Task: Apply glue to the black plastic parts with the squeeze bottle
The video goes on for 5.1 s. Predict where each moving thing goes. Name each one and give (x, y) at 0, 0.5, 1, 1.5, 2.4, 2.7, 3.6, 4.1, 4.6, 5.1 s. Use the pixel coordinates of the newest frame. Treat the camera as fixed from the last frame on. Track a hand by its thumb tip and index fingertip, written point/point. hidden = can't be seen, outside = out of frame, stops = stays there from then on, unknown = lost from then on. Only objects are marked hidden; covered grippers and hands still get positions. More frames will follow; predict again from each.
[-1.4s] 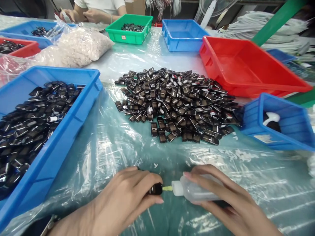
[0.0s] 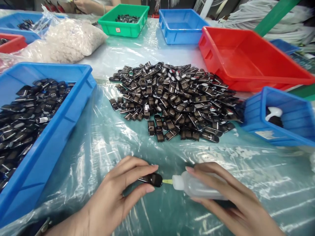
translucent squeeze bottle with yellow nozzle: (199, 185) (199, 186) (199, 186) (213, 165) (214, 157) (214, 157) (214, 157) (214, 157) (214, 157) (210, 156)
black plastic part: (151, 180) (151, 184) (152, 184) (146, 173) (146, 168) (142, 163) (147, 182) (154, 199) hidden hidden
left hand: (151, 183)/(161, 168) (154, 188)/(161, 178) (153, 189)/(161, 178) (149, 176)/(155, 167) (145, 174)/(151, 165) (140, 169)/(147, 163) (148, 186)/(156, 177) (150, 205)/(163, 192) unknown
right hand: (194, 191)/(184, 171) (201, 191)/(188, 175) (201, 193)/(188, 174) (206, 171)/(210, 156) (164, 166)/(155, 169) (159, 163)/(150, 159) (162, 182)/(160, 184) (161, 200)/(162, 194) unknown

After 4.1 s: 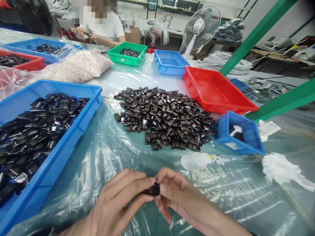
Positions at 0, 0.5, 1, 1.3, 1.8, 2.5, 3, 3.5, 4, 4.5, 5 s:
translucent squeeze bottle with yellow nozzle: (195, 161) (195, 161) (194, 161) (187, 167) (184, 177) (181, 185) stops
black plastic part: hidden hidden (136, 135) (139, 163) (136, 182) (138, 179) (144, 175) (147, 182) (146, 186) stops

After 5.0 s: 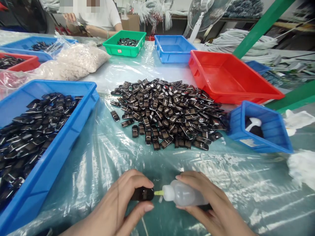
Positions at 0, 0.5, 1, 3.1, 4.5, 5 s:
translucent squeeze bottle with yellow nozzle: (186, 194) (186, 192) (188, 189) (200, 164) stops
black plastic part: (143, 194) (143, 189) (144, 183) hidden (146, 171) (148, 169)
left hand: (150, 199)/(154, 189) (148, 193)/(155, 181) (141, 187)/(152, 173) (140, 173)/(146, 164) (139, 170)/(147, 162) (146, 169)/(146, 162)
right hand: (182, 198)/(176, 180) (179, 199)/(176, 179) (183, 193)/(178, 176) outside outside outside

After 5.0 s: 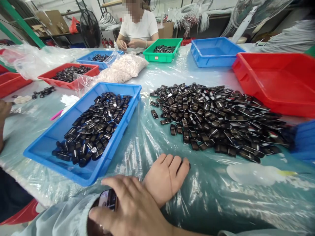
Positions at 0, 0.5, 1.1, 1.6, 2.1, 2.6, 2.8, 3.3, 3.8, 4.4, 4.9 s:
right hand: outside/(96, 210) outside/(109, 219) outside/(111, 213) (94, 230)/(107, 206) outside/(104, 204) (95, 235)/(105, 209) (94, 232)/(107, 207) outside/(96, 190) outside/(92, 190) (99, 229)/(95, 182) (94, 235)/(104, 203)

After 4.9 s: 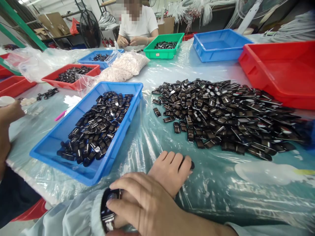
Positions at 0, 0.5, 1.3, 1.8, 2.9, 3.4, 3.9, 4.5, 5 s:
translucent squeeze bottle with yellow nozzle: (263, 173) (263, 173) (263, 173) (263, 173) (263, 173) (263, 173) (263, 173) (250, 176) (249, 181)
black plastic part: (190, 165) (190, 164) (189, 165) (188, 163) (210, 191) (221, 208) hidden hidden hidden
black plastic part: (177, 128) (177, 128) (177, 128) (177, 128) (177, 128) (177, 128) (177, 128) (180, 149) (179, 176)
left hand: (192, 163)/(188, 158) (194, 166)/(188, 158) (191, 165)/(188, 160) (188, 165)/(193, 163) (209, 193)/(216, 189) (231, 212)/(229, 207) (142, 128)/(140, 96) (185, 149)/(192, 143) (193, 169)/(181, 179)
right hand: (99, 235)/(109, 203) outside/(96, 208) (152, 229)/(137, 211) (223, 195)/(207, 194) (221, 191)/(222, 197) (233, 214)/(215, 195) (302, 194)/outside (242, 177)/(236, 159) (239, 186)/(234, 161)

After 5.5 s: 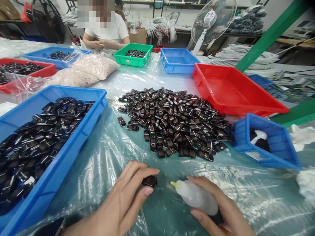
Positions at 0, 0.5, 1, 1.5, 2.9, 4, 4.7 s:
translucent squeeze bottle with yellow nozzle: (197, 193) (196, 203) (196, 204) (197, 201) stops
black plastic part: (150, 182) (150, 184) (154, 191) (154, 195) (153, 191) (155, 190) (154, 189)
left hand: (148, 184)/(160, 177) (150, 188)/(160, 178) (154, 194)/(162, 183) (155, 201)/(163, 189) (154, 195)/(163, 185) (153, 194)/(162, 183) (152, 192)/(162, 182)

